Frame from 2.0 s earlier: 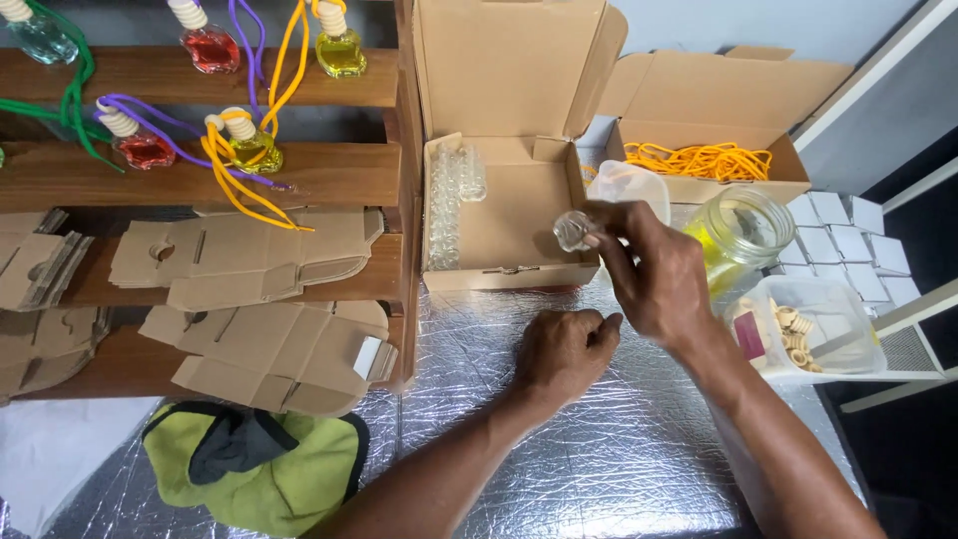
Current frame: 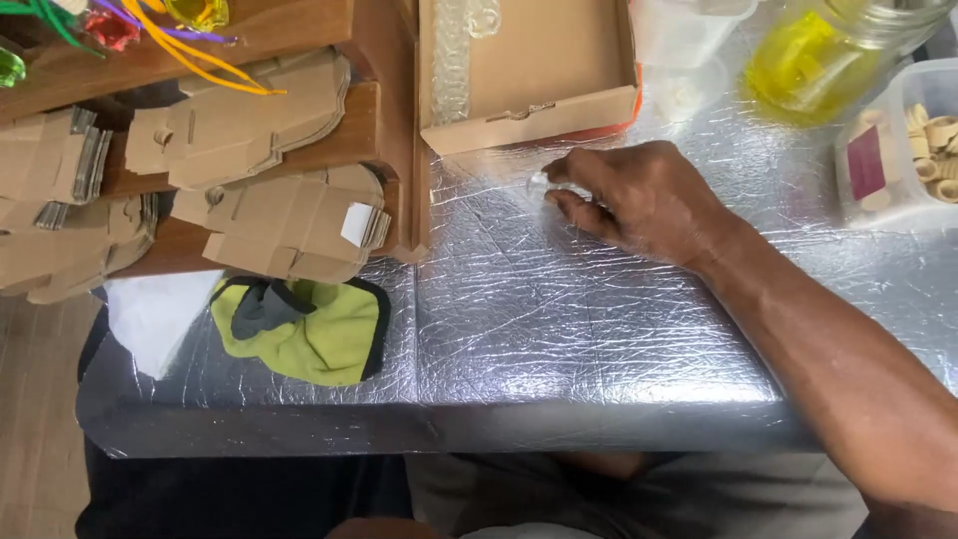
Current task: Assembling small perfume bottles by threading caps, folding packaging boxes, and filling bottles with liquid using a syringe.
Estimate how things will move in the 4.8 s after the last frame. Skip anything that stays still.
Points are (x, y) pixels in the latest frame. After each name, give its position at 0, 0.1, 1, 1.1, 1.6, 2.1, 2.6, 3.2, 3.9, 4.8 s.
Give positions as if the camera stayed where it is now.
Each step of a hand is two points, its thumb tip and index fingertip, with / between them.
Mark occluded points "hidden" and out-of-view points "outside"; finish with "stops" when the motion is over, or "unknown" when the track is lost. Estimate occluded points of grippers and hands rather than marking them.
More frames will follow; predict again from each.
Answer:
small clear glass bottle: (540, 184) (542, 193) (583, 159) (583, 161) (582, 164) (581, 164) (611, 170) hidden hidden hidden
green and grey cloth: (299, 325) (299, 325) (299, 325) (299, 325) (299, 325) (272, 317) (409, 263) (582, 207) (567, 198) (602, 166)
right hand: (557, 193)/(566, 183) (560, 200)/(561, 185) (624, 102)/(606, 101) (589, 128)/(572, 125) (302, 355)/(297, 365) (306, 365)/(312, 380) (490, 201)/(453, 192) (554, 171)/(560, 121) (541, 210)/(570, 110) (589, 144)/(586, 126)

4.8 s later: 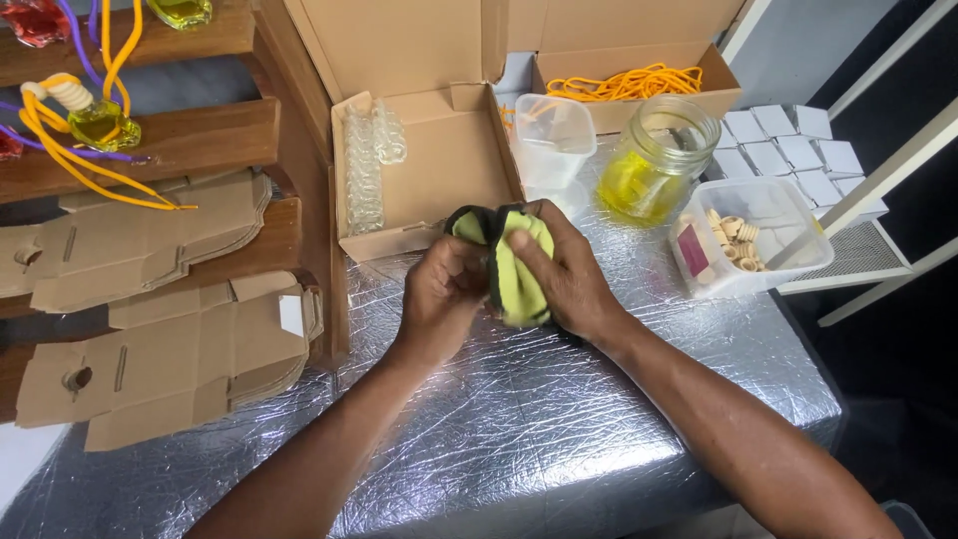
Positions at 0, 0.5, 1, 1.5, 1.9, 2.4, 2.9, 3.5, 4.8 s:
green and grey cloth: (512, 262) (500, 280) (527, 238) (510, 270) (500, 273) (516, 266) (506, 257) (498, 277) (496, 279)
left hand: (502, 276)/(491, 257) (487, 270)/(483, 257) (475, 256)/(479, 256) (483, 254)/(505, 278) (475, 251)/(503, 280) (475, 257)/(509, 282) (459, 247)/(494, 247) (478, 254)/(499, 263) (468, 251)/(502, 266)
right hand: (502, 244)/(496, 230) (486, 274)/(495, 238) (533, 204)/(524, 236) (490, 267)/(505, 242) (482, 284)/(492, 228) (496, 266)/(505, 239) (488, 273)/(501, 229) (484, 290)/(486, 232) (478, 291)/(488, 226)

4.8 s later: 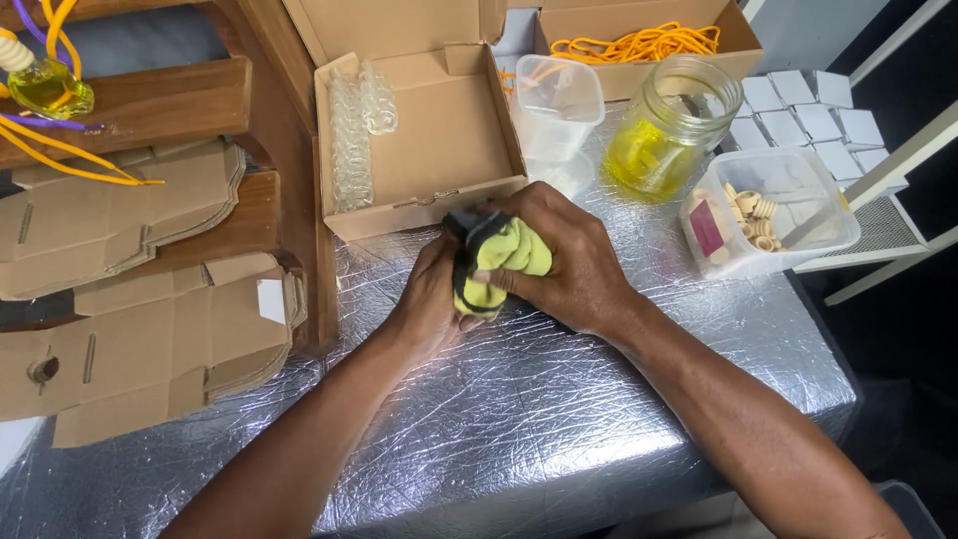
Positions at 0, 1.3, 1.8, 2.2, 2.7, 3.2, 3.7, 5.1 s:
small clear glass bottle: hidden (447, 248) (466, 256) (480, 262) (496, 269) (497, 265) (499, 276) (492, 274)
green and grey cloth: (495, 259) (499, 251) (479, 275) (503, 261) (113, 500) (99, 460) stops
left hand: (465, 229)/(502, 245) (433, 206)/(495, 194) (456, 219)/(490, 243) (466, 226)/(505, 238) (497, 260)/(526, 250) (514, 282)/(514, 260) (525, 301)/(506, 266) (541, 283)/(503, 237)
right hand: (476, 273)/(487, 202) (488, 260)/(504, 222) (465, 298)/(467, 244) (476, 306)/(496, 240) outside/(27, 518) (184, 467)/(168, 452) (651, 87)/(629, 76) (609, 56)/(611, 59)

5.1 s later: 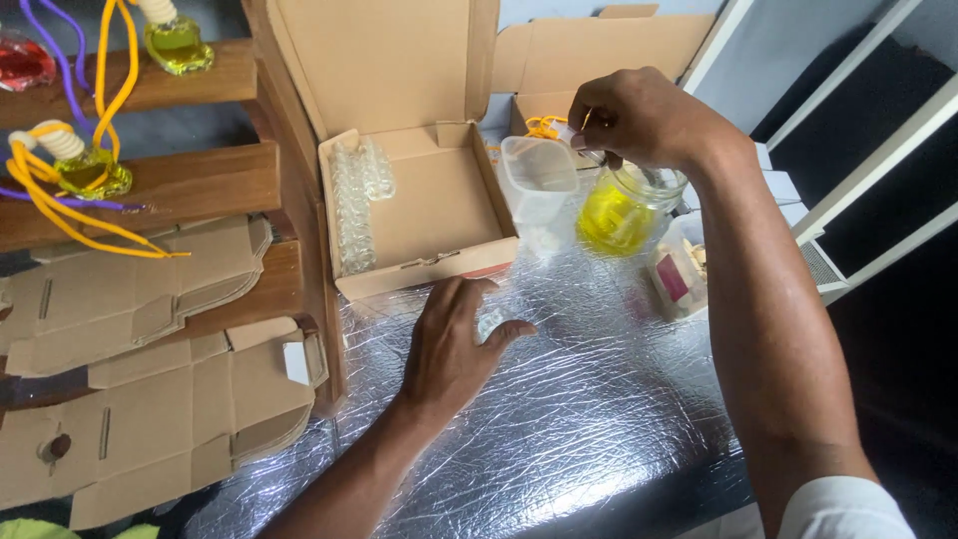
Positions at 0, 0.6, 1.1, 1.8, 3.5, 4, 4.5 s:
plastic syringe: (611, 159) (674, 137) (644, 162) hidden hidden hidden hidden
left hand: (534, 330)/(497, 290) (606, 248)/(599, 223) (647, 166)/(642, 171) (628, 174)/(627, 154) unknown
right hand: (580, 140)/(581, 141) (678, 125)/(676, 100) (649, 157)/(664, 132) (657, 163)/(660, 164) (645, 175)/(646, 153) (644, 174)/(648, 146) (656, 171)/(652, 155)

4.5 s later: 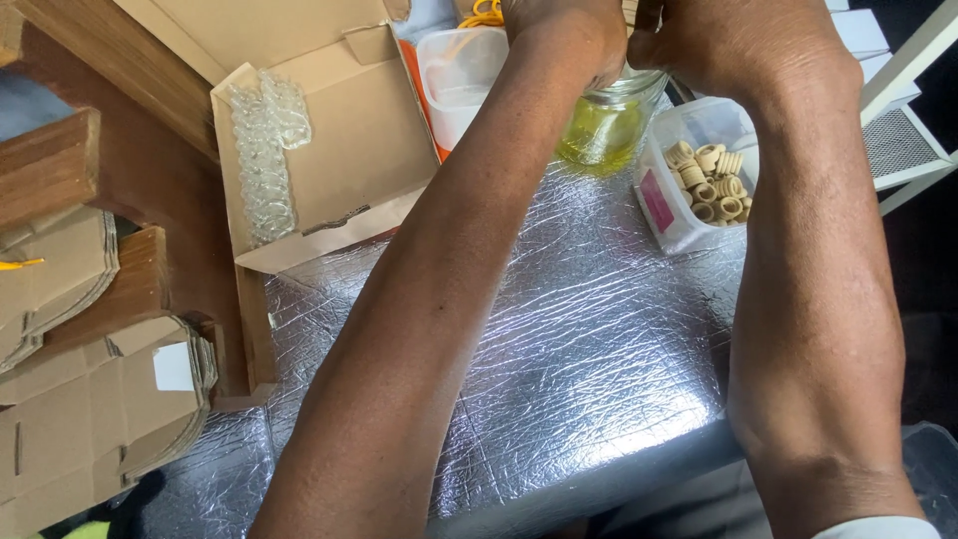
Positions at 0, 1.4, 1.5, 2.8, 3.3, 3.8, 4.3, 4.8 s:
small clear glass bottle: hidden hidden hidden (420, 286) (416, 267) (433, 268) (446, 272) (453, 277)
plastic syringe: hidden (644, 38) (644, 29) outside (489, 140) (481, 165) (479, 169) (471, 174)
left hand: (592, 75)/(590, 54) (591, 65)/(601, 72) (638, 57)/(608, 59) (459, 296)/(443, 274) (437, 281)/(437, 250) (455, 287)/(449, 246) (455, 287)/(455, 249) (463, 291)/(457, 256)
right hand: (645, 53)/(640, 27) outside outside outside (482, 127)/(522, 49) (472, 172)/(518, 72) (465, 170)/(521, 65) (457, 180)/(508, 79)

